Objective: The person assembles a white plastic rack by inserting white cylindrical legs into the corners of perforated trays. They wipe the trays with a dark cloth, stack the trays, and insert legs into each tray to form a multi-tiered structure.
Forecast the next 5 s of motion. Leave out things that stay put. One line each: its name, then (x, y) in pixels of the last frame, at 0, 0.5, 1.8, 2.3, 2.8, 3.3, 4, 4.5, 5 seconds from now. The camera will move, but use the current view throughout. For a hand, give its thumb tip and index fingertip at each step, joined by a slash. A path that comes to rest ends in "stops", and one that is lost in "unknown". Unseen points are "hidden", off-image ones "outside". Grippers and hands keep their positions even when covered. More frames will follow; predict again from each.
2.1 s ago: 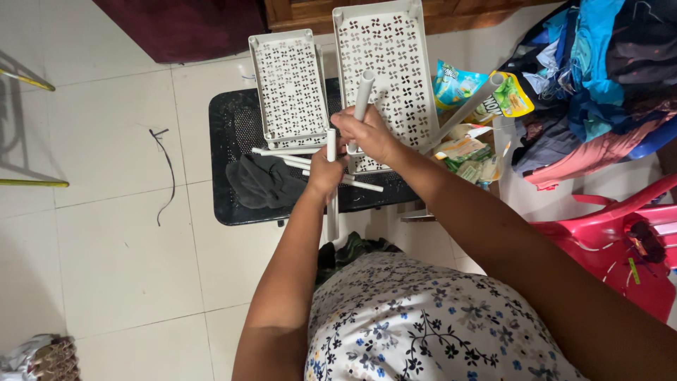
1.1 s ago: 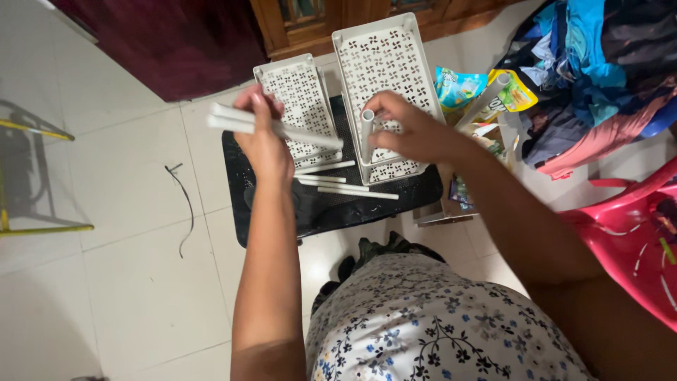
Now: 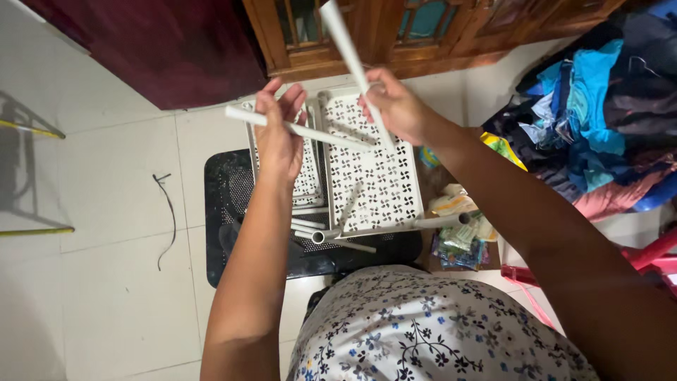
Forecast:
white plastic tube leg: (358, 74) (397, 55) (337, 65) (333, 55) (325, 49) stops
white plastic tube leg: (298, 130) (298, 134) (300, 129) (306, 131) (344, 121) (454, 54) (427, 48) (426, 49) (410, 46)
left hand: (261, 94)/(281, 81) (268, 98)/(296, 116) (285, 94)/(299, 115) (298, 97)/(308, 114) (361, 95)/(347, 108) (384, 146)/(380, 133) (369, 166)/(378, 142) (369, 165)/(378, 141) (335, 162)/(323, 152)
right hand: (369, 94)/(362, 91) (383, 57)/(384, 71) (310, 68)/(327, 87) (312, 67)/(329, 80) (353, 132)/(343, 102) (433, 39)/(436, 61) (407, 42)/(418, 56) (398, 79)/(424, 59) (412, 141)/(417, 131)

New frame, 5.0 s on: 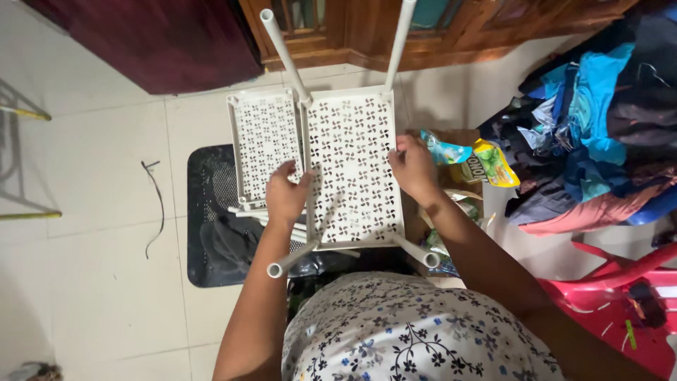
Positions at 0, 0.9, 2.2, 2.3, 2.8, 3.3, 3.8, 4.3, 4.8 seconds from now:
white perforated tray: (267, 146) (267, 146) (267, 146) (267, 146) (261, 150) (240, 164) (128, 252) (60, 294) (50, 310)
dark gray cloth: (227, 241) (227, 241) (227, 241) (227, 241) (227, 241) (227, 241) (222, 246) (217, 250) (200, 267)
white tiered plastic rack: (353, 169) (347, 166) (319, 178) stops
left hand: (308, 175)/(296, 164) (296, 188)/(299, 185) (253, 279)/(258, 268) (244, 275)/(249, 265) (221, 248)/(229, 242) (205, 260)/(210, 253) (167, 304)/(168, 297) (122, 324)/(121, 322) (113, 340)/(113, 339)
right hand: (390, 153)/(397, 142) (400, 174)/(395, 174) (290, 263)/(286, 265) (284, 254)/(281, 256) (274, 200)/(271, 203) (266, 218)/(266, 215) (220, 282)/(218, 286) (228, 267)/(240, 247) (211, 274)/(218, 255)

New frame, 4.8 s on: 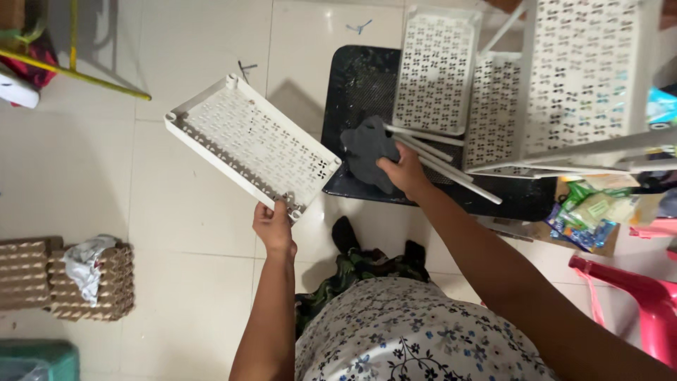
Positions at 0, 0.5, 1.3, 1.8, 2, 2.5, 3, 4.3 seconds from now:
white perforated tray: (254, 146) (339, 149) (400, 170) (398, 171) (405, 177) (413, 167) (374, 127) (411, 160)
dark gray cloth: (370, 151) (377, 177) (426, 207) (414, 125) (430, 164) (447, 159) (414, 209) (430, 109)
left hand: (281, 199)/(280, 199) (362, 221)/(350, 208) (384, 241)/(380, 226) (374, 242)/(371, 227) (378, 241)/(376, 227) (385, 242)/(383, 222) (353, 206)/(350, 191) (386, 232)/(380, 203)
right hand: (380, 161)/(382, 147) (385, 207)/(385, 166) (394, 238)/(385, 222) (414, 101)/(408, 87) (421, 133)/(423, 124) (427, 121)/(435, 87) (393, 195)/(386, 179) (426, 130)/(434, 111)

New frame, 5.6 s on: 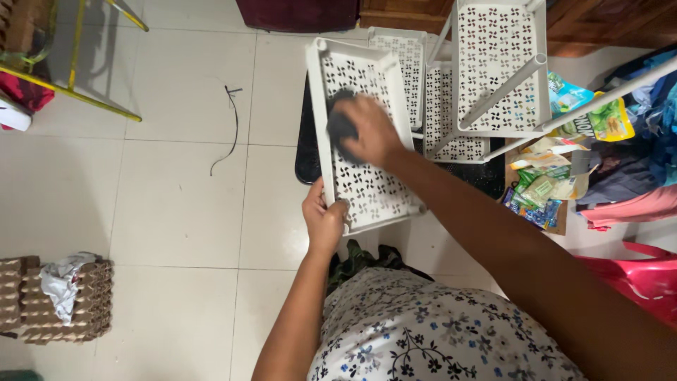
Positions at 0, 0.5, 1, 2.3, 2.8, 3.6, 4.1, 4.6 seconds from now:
white perforated tray: (364, 135) (324, 127) (306, 126) (261, 148) (359, 69) outside outside outside
dark gray cloth: (345, 127) (341, 184) (378, 139) (345, 147) (354, 147) (371, 147) stops
left hand: (342, 206)/(341, 175) (313, 188)/(306, 164) (314, 187)/(313, 181) (270, 202)/(260, 189) (334, 145)/(312, 115) (531, 46)/(539, 45) (528, 47)/(529, 48) (517, 50)/(526, 56)
right hand: (348, 142)/(340, 113) (351, 195)/(340, 172) (386, 162)/(382, 136) (346, 135)/(364, 124) (445, 108)/(424, 99) outside outside outside

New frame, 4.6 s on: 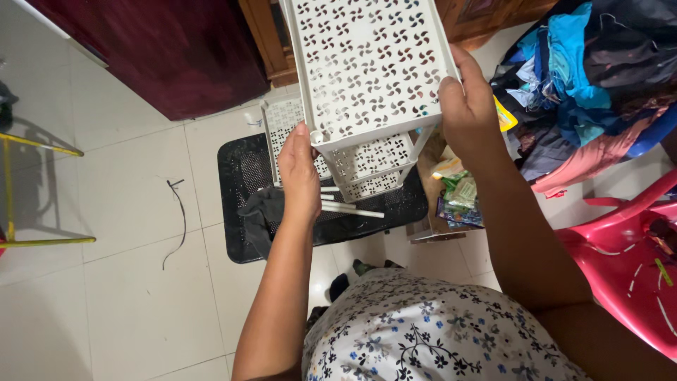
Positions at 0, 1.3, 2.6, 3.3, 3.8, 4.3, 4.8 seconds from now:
white perforated tray: (368, 51) (356, 44) (360, 36) (360, 40) (361, 38) (336, 40) (335, 74)
left hand: (302, 128)/(323, 124) (408, 132)/(406, 115) (388, 128)/(393, 112) (306, 126)/(320, 131) (313, 124)/(325, 129) (263, 104)/(284, 101) (256, 57)/(248, 37)
right hand: (450, 82)/(438, 48) (451, 78)/(432, 65) (438, 87)/(427, 93) (455, 86)/(428, 91) (461, 68)/(434, 68) (385, 45)/(386, 37) (270, 31)/(270, 22)

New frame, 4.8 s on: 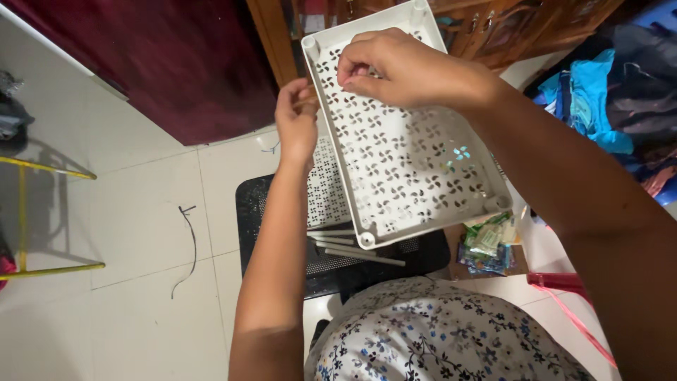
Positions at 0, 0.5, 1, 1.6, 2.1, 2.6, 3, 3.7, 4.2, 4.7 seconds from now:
white perforated tray: (398, 127) (387, 157) (386, 165) (381, 162) (371, 159) (377, 163) (372, 163) (383, 122) (386, 117) (382, 114)
left hand: (311, 101)/(305, 82) (320, 102)/(311, 77) (318, 109)/(316, 92) (287, 83)/(289, 77) (384, 48)/(387, 38) (386, 58)/(393, 50) (384, 64)/(390, 50) (390, 134)/(374, 100) (386, 123)/(378, 100) (383, 149)/(371, 119)
right hand: (350, 89)/(349, 80) (327, 74)/(317, 54) (328, 74)/(318, 71) (399, 22)/(392, 22) (397, 70)/(390, 58) (408, 45)/(400, 33) (397, 58)/(392, 40) (410, 124)/(398, 95) (411, 123)/(401, 95) (392, 177)/(388, 136)

